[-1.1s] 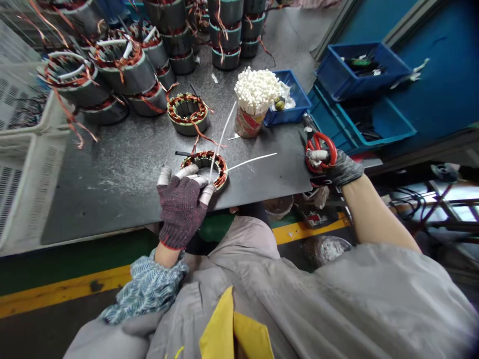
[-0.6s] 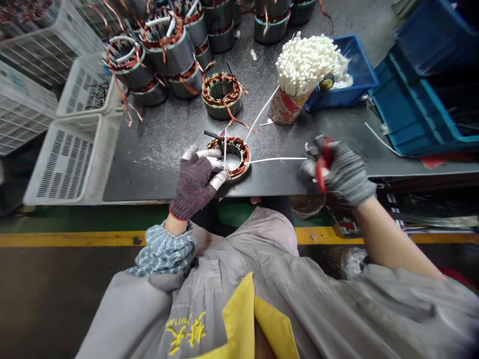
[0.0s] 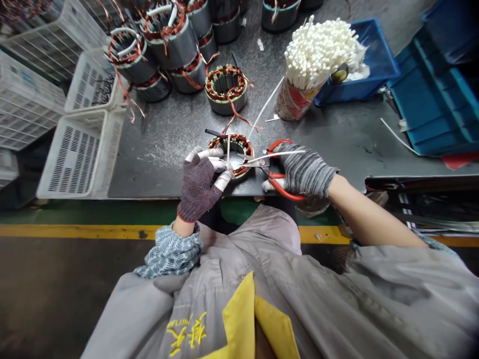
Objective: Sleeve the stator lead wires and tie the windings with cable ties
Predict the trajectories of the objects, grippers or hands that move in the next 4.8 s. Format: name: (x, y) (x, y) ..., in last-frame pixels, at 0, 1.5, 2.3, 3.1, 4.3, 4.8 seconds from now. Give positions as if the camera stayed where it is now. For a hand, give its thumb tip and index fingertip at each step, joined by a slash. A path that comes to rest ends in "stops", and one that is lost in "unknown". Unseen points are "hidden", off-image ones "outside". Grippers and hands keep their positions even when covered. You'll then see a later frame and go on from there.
copper-wound stator with black sleeved lead: (231, 158) (226, 163) (201, 160) (144, 138) stops
copper-wound stator with orange leads: (226, 90) (226, 90) (226, 90) (231, 116) (228, 160) (234, 159)
red-handled scissors: (275, 170) (276, 183) (303, 150) (313, 136) stops
left hand: (226, 171)/(226, 171) (213, 168)/(223, 163) (213, 175)/(214, 157) (242, 129)/(235, 124) (200, 164)/(214, 165) (231, 173)/(226, 154)
right hand: (262, 182)/(267, 161) (271, 190)/(283, 177) (306, 151)/(306, 140) (271, 162)/(269, 146) (232, 173)/(236, 168) unknown

